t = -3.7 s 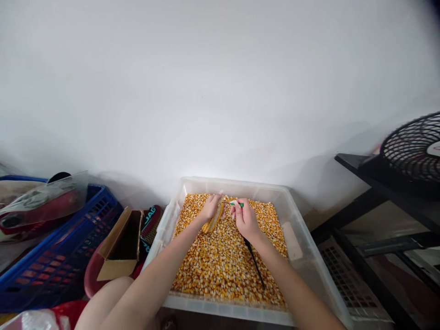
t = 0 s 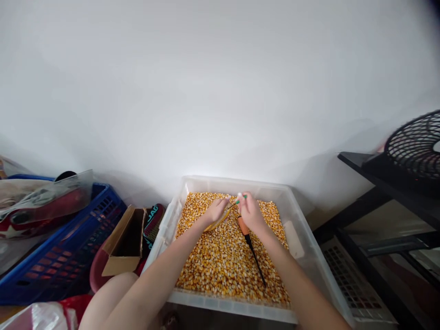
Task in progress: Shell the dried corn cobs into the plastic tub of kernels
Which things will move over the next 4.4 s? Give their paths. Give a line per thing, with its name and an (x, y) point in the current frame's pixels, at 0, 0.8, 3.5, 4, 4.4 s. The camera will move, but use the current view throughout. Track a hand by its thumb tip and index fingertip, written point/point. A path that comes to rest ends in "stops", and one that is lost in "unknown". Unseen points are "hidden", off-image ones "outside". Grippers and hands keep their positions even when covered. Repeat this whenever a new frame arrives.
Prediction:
dried yellow corn cob: (218, 218) (218, 218) (220, 210) (225, 211) (225, 215)
small green-handled tool: (240, 200) (238, 200) (234, 208) stops
left hand: (227, 199)/(230, 208) (227, 198)/(229, 208) (215, 183)/(219, 192) (219, 184)/(218, 185) (220, 187)/(217, 185)
right hand: (238, 199)/(236, 203) (233, 201)/(231, 203) (217, 214)/(214, 211) (219, 221)/(219, 220) (224, 221)/(222, 229)

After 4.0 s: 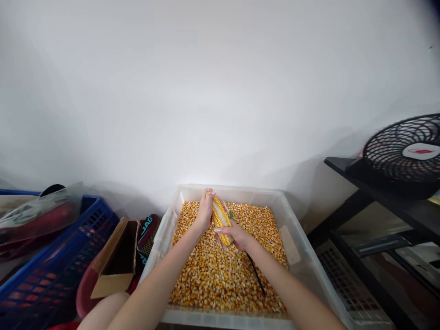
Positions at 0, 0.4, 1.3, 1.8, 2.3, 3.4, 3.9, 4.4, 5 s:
dried yellow corn cob: (221, 220) (222, 224) (220, 211) (221, 211) (220, 210) (221, 209) (223, 207) stops
left hand: (214, 193)/(214, 193) (216, 195)/(213, 194) (216, 193)/(218, 197) (215, 193)/(218, 196) (214, 191)/(218, 194) (220, 193)/(220, 195) (226, 199)/(222, 198) (227, 203)/(223, 197) (230, 208)/(226, 198)
right hand: (216, 230)/(216, 229) (221, 230)/(219, 238) (215, 224)/(218, 207) (214, 227)/(216, 213) (214, 225)/(216, 213) (216, 223)/(217, 212) (218, 222)/(220, 211) (218, 221)/(220, 209) (220, 220)/(221, 213)

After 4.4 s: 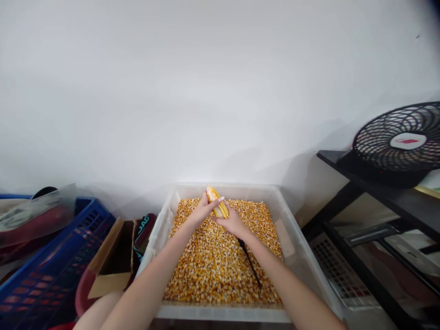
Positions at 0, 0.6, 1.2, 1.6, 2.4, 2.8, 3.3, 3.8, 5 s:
dried yellow corn cob: (218, 204) (218, 202) (219, 201) (211, 217) (211, 218) (210, 218) (206, 215) stops
left hand: (221, 200)/(217, 194) (224, 205)/(220, 195) (225, 208)/(221, 192) (210, 191)/(210, 196) (209, 192)/(210, 198) (205, 192)/(208, 196) (202, 191)/(205, 197) (199, 191)/(202, 195) (199, 191)/(200, 195)
right hand: (213, 218)/(215, 206) (214, 217)/(216, 210) (214, 217)/(216, 207) (213, 213)/(206, 216) (209, 220)/(206, 213) (206, 226)/(205, 215) (210, 226)/(204, 217) (208, 234)/(202, 217) (209, 226)/(205, 219)

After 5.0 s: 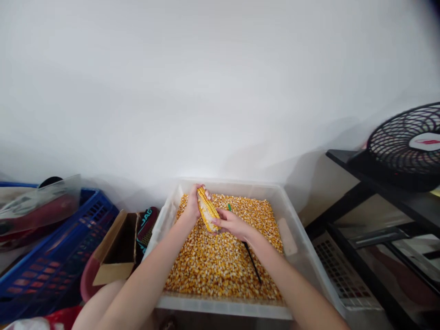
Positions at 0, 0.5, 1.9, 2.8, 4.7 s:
dried yellow corn cob: (208, 210) (211, 213) (216, 213) (221, 219) (229, 223)
right hand: (212, 221)/(208, 214) (209, 222)/(206, 214) (210, 215)/(208, 209) (215, 206)/(213, 204) (222, 201)/(216, 205)

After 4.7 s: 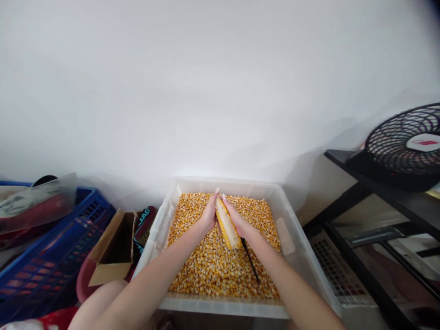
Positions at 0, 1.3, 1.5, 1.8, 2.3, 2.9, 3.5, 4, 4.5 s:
dried yellow corn cob: (227, 223) (220, 225) (220, 225) (217, 221) (214, 218) (211, 215) (207, 213) stops
left hand: (217, 191)/(226, 203) (212, 189)/(215, 200) (214, 188)/(216, 200) (207, 186)/(210, 197) (205, 187)/(207, 195) (202, 186)/(204, 194) (199, 185)/(201, 192) stops
right hand: (220, 201)/(215, 204) (209, 210)/(208, 206) (208, 213)/(209, 205) (211, 212)/(207, 210) (209, 215)/(208, 207) (207, 218)/(206, 209) (207, 223)/(205, 208) (205, 229)/(204, 207) (206, 230)/(203, 209)

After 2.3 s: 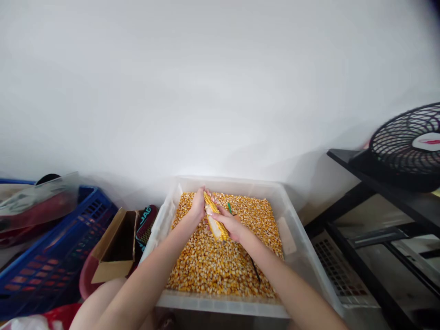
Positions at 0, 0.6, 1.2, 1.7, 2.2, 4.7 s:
dried yellow corn cob: (215, 217) (212, 214) (208, 213) (208, 212) (207, 212) (204, 210)
left hand: (206, 187)/(208, 194) (203, 185)/(206, 193) (201, 185)/(202, 191) (201, 184)/(203, 191) (198, 184)/(201, 190) (192, 188)/(194, 188)
right hand: (210, 214)/(209, 206) (208, 218)/(207, 208) (208, 222)/(206, 207) (206, 229)/(205, 206) (207, 229)/(204, 209) (210, 210)/(206, 216)

